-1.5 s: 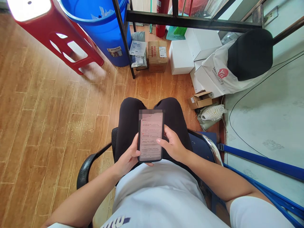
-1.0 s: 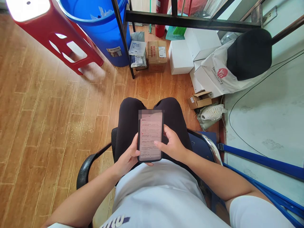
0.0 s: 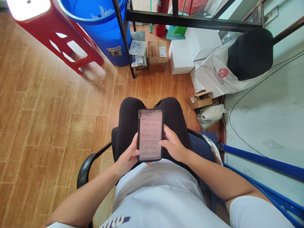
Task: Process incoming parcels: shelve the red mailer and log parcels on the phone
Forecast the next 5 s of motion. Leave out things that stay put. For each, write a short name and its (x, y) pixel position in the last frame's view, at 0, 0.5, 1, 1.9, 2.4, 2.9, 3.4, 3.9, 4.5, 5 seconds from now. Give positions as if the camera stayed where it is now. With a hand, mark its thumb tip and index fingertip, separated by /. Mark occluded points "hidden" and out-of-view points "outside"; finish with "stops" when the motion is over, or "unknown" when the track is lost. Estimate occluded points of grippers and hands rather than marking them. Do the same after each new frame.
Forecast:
right hand: (159, 141)/(153, 128) (159, 134)/(154, 130) (157, 137)/(154, 131) (160, 131)/(154, 126) (156, 140)/(154, 129) (162, 126)/(157, 132) (154, 143)/(153, 128) (159, 132)/(154, 129) (156, 137)/(154, 130) (158, 134)/(154, 129)

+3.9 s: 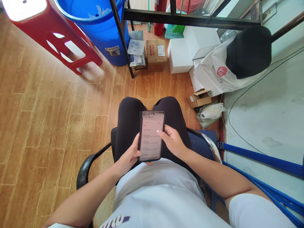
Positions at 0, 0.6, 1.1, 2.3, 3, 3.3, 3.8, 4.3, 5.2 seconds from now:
left hand: (141, 151)/(147, 131) (141, 150)/(147, 130) (140, 150)/(145, 129) (139, 149)/(146, 132) (139, 149)/(146, 131) (139, 149)/(146, 131) (139, 149)/(145, 130) (139, 149)/(146, 130) (147, 146)/(147, 131)
right hand: (158, 131)/(153, 129) (155, 136)/(153, 130) (157, 134)/(153, 128) (160, 130)/(152, 125) (160, 130)/(152, 125) (160, 130)/(152, 126) (160, 129)/(152, 125) (161, 129)/(152, 125) (163, 127)/(152, 123)

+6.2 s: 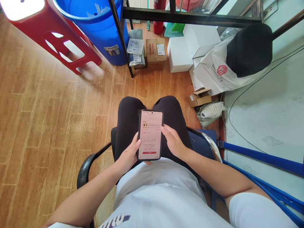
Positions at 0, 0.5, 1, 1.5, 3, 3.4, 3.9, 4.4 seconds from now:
black smartphone: (151, 136) (152, 136) (156, 141) (155, 141) (152, 138) stops
left hand: (143, 140)/(144, 129) (141, 139)/(146, 128) (144, 144)/(152, 133) (144, 142)/(151, 132) (154, 154)/(148, 132) (154, 163)/(150, 133) stops
right hand: (162, 127)/(152, 123) (166, 127)/(161, 115) (163, 142)/(154, 120) (164, 143)/(156, 119) (167, 122)/(157, 119) (155, 136)/(156, 121) (155, 141)/(155, 121) (164, 135)/(159, 118)

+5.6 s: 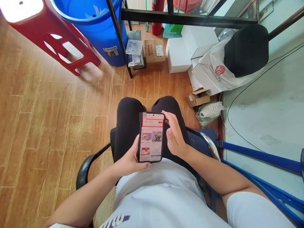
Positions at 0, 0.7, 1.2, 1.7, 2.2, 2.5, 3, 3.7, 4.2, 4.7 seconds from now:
black smartphone: (152, 137) (151, 139) (148, 136) (148, 136) (147, 136) (148, 136) (147, 136) (152, 137) (146, 134) (146, 135)
left hand: (152, 164)/(148, 133) (144, 151)/(148, 133) (141, 148)/(144, 131) (148, 150)/(143, 132) (142, 148)/(144, 133) (149, 150)/(144, 132) (151, 153)/(144, 134) (153, 159)/(147, 132) (149, 157)/(143, 131) (149, 158)/(143, 131)
right hand: (169, 130)/(163, 113) (163, 122)/(159, 116) (161, 126)/(154, 123) (161, 126)/(155, 124) (161, 127)/(154, 125) (161, 126)/(154, 125) (159, 128)/(155, 126) (152, 135)/(155, 123) (148, 161)/(148, 126) (148, 159)/(149, 125)

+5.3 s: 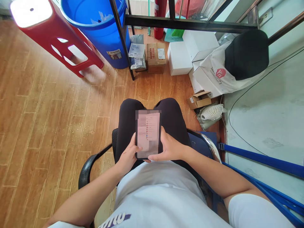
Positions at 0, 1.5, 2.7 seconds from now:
left hand: (143, 147)/(143, 130) (145, 148)/(142, 132) (152, 160)/(142, 133)
right hand: (150, 160)/(150, 128) (153, 156)/(149, 129) (161, 145)/(156, 135)

